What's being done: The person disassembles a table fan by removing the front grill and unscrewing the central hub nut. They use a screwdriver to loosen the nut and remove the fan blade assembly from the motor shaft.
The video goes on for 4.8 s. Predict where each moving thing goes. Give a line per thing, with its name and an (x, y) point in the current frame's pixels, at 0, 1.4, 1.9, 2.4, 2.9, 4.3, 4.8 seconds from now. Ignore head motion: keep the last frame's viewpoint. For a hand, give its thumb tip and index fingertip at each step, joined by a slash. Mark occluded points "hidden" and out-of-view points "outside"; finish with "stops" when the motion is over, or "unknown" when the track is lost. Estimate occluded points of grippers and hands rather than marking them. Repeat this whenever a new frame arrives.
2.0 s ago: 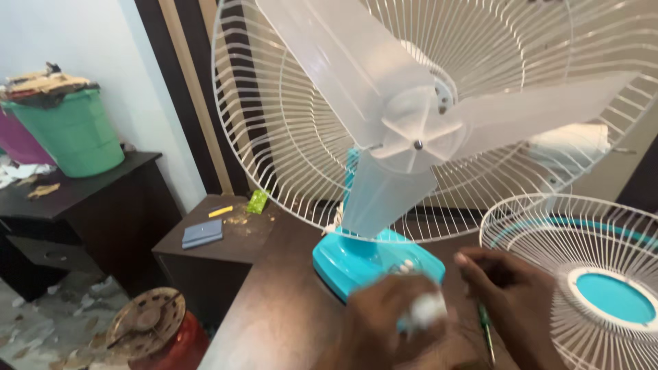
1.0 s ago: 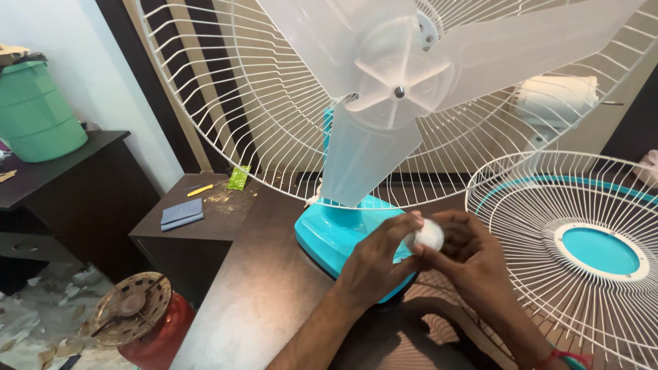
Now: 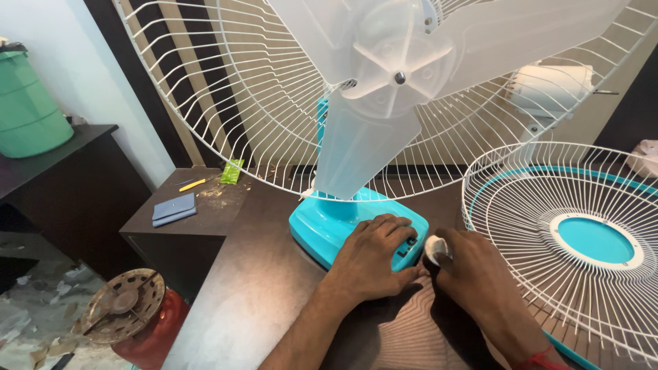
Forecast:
white round blade cap: (436, 249) (444, 227) (450, 219) stops
left hand: (421, 276)/(412, 233) (419, 275)/(408, 236) (419, 277)/(410, 237) (416, 277)/(408, 237) (438, 281)/(416, 236) (396, 82)/(373, 54) (394, 101)/(374, 61)
right hand: (441, 264)/(440, 245) (423, 270)/(431, 234) (424, 262)/(432, 236) (422, 260)/(428, 216) (428, 241)/(428, 225) (407, 111)/(411, 98) (412, 115)/(416, 102)

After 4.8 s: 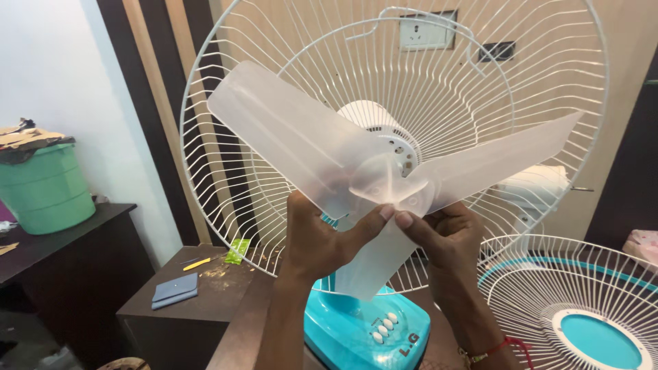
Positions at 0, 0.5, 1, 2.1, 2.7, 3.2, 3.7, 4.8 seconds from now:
translucent three-blade fan rotor: (391, 191) (399, 217) (484, 279) outside (602, 332) stops
left hand: (387, 213)/(371, 179) (389, 244)/(373, 205) (372, 252)/(362, 190) (400, 216)/(394, 198) (398, 216)/(393, 198) (400, 218)/(394, 200) (402, 214)/(392, 197) (355, 194)/(344, 166)
right hand: (404, 216)/(408, 202) (407, 243)/(413, 228) (502, 300)/(494, 278) outside (623, 339)/(631, 352) (639, 328)/outside (650, 302)/outside (390, 219)/(405, 168)

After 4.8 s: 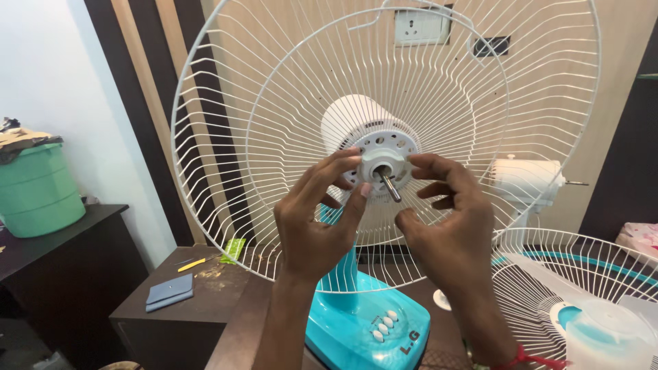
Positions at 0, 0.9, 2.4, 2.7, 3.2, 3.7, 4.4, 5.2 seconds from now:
left hand: (367, 187)/(357, 159) (356, 187)/(361, 152) (356, 191)/(352, 198) (355, 193)/(356, 194) (348, 197)/(346, 196) (348, 201)/(345, 201) (348, 200)/(345, 180) (344, 211)/(341, 205)
right hand: (401, 213)/(416, 161) (360, 189)/(401, 157) (373, 190)/(404, 158) (376, 192)/(406, 154) (378, 187)/(405, 155) (378, 187)/(400, 152) (373, 190)/(399, 158) (392, 194)/(399, 152)

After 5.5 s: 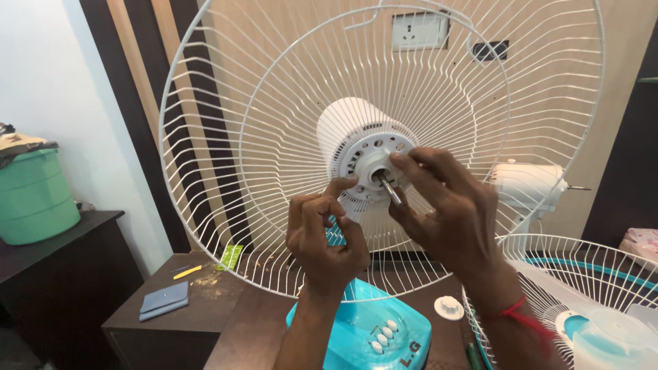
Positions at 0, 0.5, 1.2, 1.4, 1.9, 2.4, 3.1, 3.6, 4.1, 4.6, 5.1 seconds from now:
left hand: (344, 216)/(338, 213) (358, 227)/(349, 222) (360, 226)/(357, 222) (358, 220)/(350, 200) (352, 205)/(353, 169) (344, 210)/(350, 203) (355, 227)/(354, 230) (351, 212)/(345, 193) (344, 217)/(366, 161) (349, 209)/(360, 185) (362, 218)/(364, 178)
right hand: (391, 195)/(396, 155) (398, 187)/(392, 157) (396, 184)/(378, 161) (383, 206)/(390, 160) (365, 195)/(401, 162) (372, 200)/(399, 160) (392, 208)/(375, 161) (386, 207)/(415, 162) (357, 205)/(402, 182) (357, 188)/(399, 189) (349, 186)/(394, 185)

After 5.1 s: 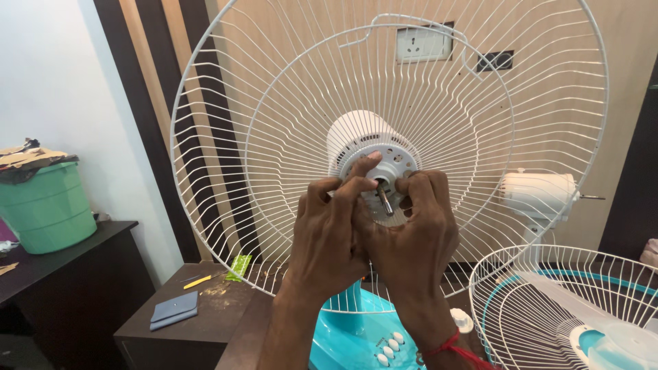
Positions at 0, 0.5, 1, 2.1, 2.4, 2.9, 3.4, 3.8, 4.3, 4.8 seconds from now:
left hand: (363, 227)/(364, 187) (348, 217)/(351, 209) (348, 226)/(342, 232) (349, 227)/(373, 163) (362, 226)/(376, 185) (357, 213)/(357, 197) (348, 217)/(348, 219) (344, 218)/(344, 198) (338, 217)/(340, 182) (366, 219)/(380, 176)
right hand: (350, 195)/(394, 194) (361, 208)/(391, 180) (383, 210)/(386, 165) (356, 201)/(401, 189) (361, 196)/(405, 186) (362, 202)/(397, 172) (381, 207)/(378, 165) (385, 206)/(401, 161) (356, 204)/(402, 187) (358, 204)/(404, 191)

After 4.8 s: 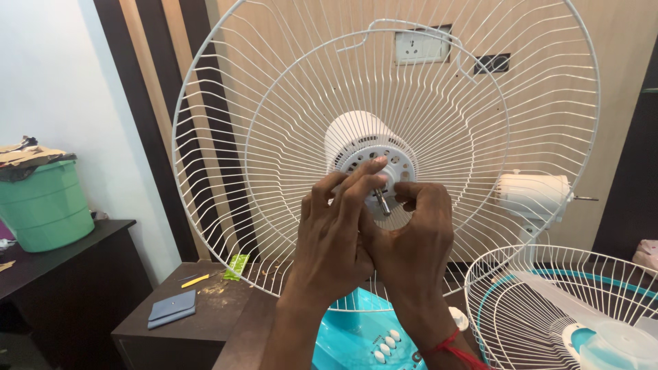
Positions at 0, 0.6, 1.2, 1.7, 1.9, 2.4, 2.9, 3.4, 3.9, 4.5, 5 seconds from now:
left hand: (362, 218)/(377, 175) (350, 224)/(356, 196) (335, 217)/(342, 182) (346, 224)/(369, 169) (340, 222)/(355, 177) (344, 216)/(350, 186) (355, 230)/(382, 166) (342, 224)/(355, 176) (335, 217)/(339, 179) (342, 224)/(357, 166) (333, 220)/(349, 197)
right hand: (354, 203)/(400, 191) (371, 207)/(389, 168) (375, 211)/(399, 165) (353, 205)/(401, 186) (367, 210)/(396, 175) (388, 211)/(381, 167) (347, 209)/(402, 186) (365, 211)/(389, 172) (400, 224)/(395, 171) (417, 220)/(409, 184) (408, 223)/(393, 167)

